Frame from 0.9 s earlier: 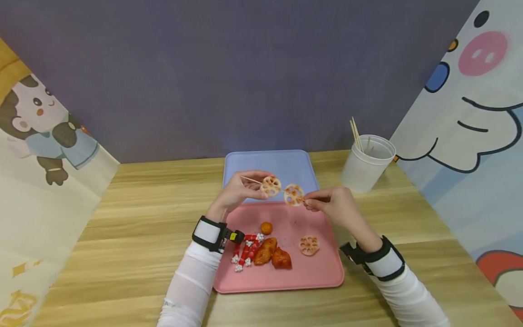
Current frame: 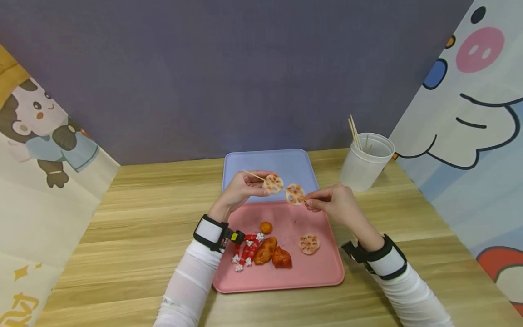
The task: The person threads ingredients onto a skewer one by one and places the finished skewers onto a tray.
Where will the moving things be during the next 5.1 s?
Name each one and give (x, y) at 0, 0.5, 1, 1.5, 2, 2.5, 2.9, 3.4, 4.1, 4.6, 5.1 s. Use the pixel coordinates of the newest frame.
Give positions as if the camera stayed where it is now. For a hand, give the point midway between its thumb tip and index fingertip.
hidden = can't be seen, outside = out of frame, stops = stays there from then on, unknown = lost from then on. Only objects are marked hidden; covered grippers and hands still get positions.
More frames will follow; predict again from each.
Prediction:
lotus root slice: (295, 193) (295, 196) (296, 196) (314, 189) (327, 188) (337, 189) (338, 188) (335, 187) (310, 182) (302, 182) (299, 183)
lotus root slice: (273, 184) (273, 184) (275, 183) (294, 174) (308, 174) (319, 175) (320, 175) (317, 173) (290, 170) (282, 170) (277, 172)
lotus root slice: (309, 243) (309, 243) (309, 243) (309, 243) (309, 243) (310, 244) (310, 244) (309, 242) (272, 204) (253, 184) (238, 173)
bamboo skewer: (279, 186) (281, 188) (282, 187) (300, 179) (314, 179) (324, 179) (324, 179) (322, 177) (295, 173) (287, 174) (283, 174)
left hand: (273, 184) (274, 185) (276, 183) (296, 203) (315, 229) (313, 250) (314, 248) (313, 247) (277, 207) (258, 186) (241, 174)
right hand: (310, 202) (309, 205) (310, 205) (327, 197) (341, 197) (352, 197) (353, 197) (350, 195) (323, 189) (316, 189) (314, 190)

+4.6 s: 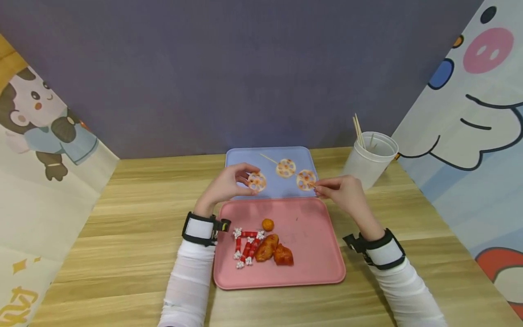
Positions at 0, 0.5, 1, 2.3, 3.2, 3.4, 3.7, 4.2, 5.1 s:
lotus root slice: (285, 168) (281, 169) (281, 172) (278, 177) stops
lotus root slice: (257, 182) (242, 170) (239, 163) (237, 159) (237, 160) (237, 160) (237, 159) (242, 162) (251, 162)
bamboo skewer: (291, 172) (287, 172) (286, 175) (282, 178) stops
left hand: (261, 183) (245, 171) (241, 162) (238, 155) (238, 156) (238, 156) (238, 156) (244, 158) (251, 162)
right hand: (320, 187) (318, 188) (317, 192) (315, 195) stops

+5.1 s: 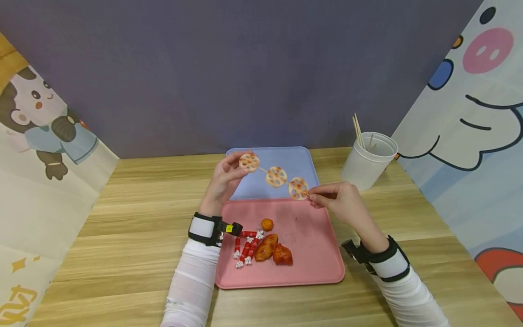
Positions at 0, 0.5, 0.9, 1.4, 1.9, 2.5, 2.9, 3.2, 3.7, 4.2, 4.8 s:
lotus root slice: (298, 188) (296, 191) (293, 195) (292, 196) (301, 181) (300, 173) (300, 176) stops
lotus root slice: (275, 176) (274, 178) (278, 182) (279, 182) (295, 168) (295, 163) (296, 167) stops
lotus root slice: (249, 162) (255, 166) (263, 169) (266, 169) (289, 157) (292, 155) (293, 159) stops
bamboo skewer: (280, 179) (279, 181) (279, 183) (281, 185) (297, 172) (298, 169) (298, 173) stops
left hand: (250, 162) (256, 166) (262, 171) (266, 168) (232, 163) (196, 178) (183, 182) (183, 182) (183, 182) (199, 180) (221, 171)
right hand: (312, 197) (308, 201) (306, 207) (306, 209) (310, 191) (307, 182) (307, 184) (306, 187) (306, 190) (334, 157) (384, 148)

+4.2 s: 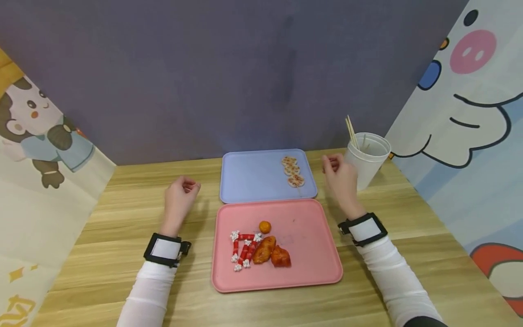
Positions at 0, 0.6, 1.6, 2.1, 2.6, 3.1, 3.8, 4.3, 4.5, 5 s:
bamboo skewer: hidden hidden hidden (371, 149) (382, 147) (404, 147) (446, 158) (389, 158) (357, 162) (316, 173)
left hand: (196, 184) (218, 175) (218, 171) (219, 168) (230, 165) (234, 164) (241, 166) (251, 166) (257, 167) (284, 179)
right hand: (329, 158) (377, 148) (378, 143) (382, 140) (404, 134) (447, 141) (499, 163) (420, 153) (387, 154) (341, 162)

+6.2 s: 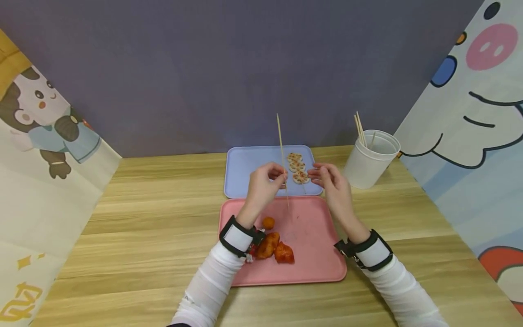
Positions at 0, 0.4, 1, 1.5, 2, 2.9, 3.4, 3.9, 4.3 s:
bamboo skewer: (283, 159) (276, 155) (278, 158) (289, 157) (304, 159) (307, 163) (306, 164) (298, 167) (295, 163)
red-orange meat chunk: (284, 253) (284, 253) (284, 253) (284, 253) (284, 253) (284, 253) (284, 252) (273, 209) (255, 175)
left hand: (290, 175) (291, 171) (292, 170) (294, 210) (284, 253) (285, 256) (287, 259) (276, 214) (259, 179)
right hand: (320, 167) (307, 185) (306, 197) (322, 192) (338, 190) (342, 192) (343, 192) (339, 187) (337, 183)

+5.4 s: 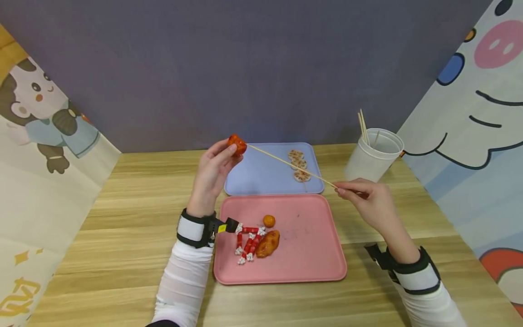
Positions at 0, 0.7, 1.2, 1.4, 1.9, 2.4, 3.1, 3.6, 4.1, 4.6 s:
bamboo skewer: (294, 166) (289, 171) (288, 170) (289, 170) (289, 170) (290, 171) (290, 172) (288, 172) (285, 176) (285, 178)
red-orange meat chunk: (237, 144) (234, 144) (232, 144) (232, 143) (233, 144) (234, 145) (236, 145) (236, 147) (262, 159) (273, 168)
left hand: (234, 143) (232, 141) (230, 140) (231, 140) (231, 141) (232, 142) (234, 142) (237, 143) (261, 159) (274, 168)
right hand: (340, 188) (337, 193) (336, 194) (337, 194) (337, 194) (337, 194) (338, 195) (337, 196) (328, 201) (327, 202)

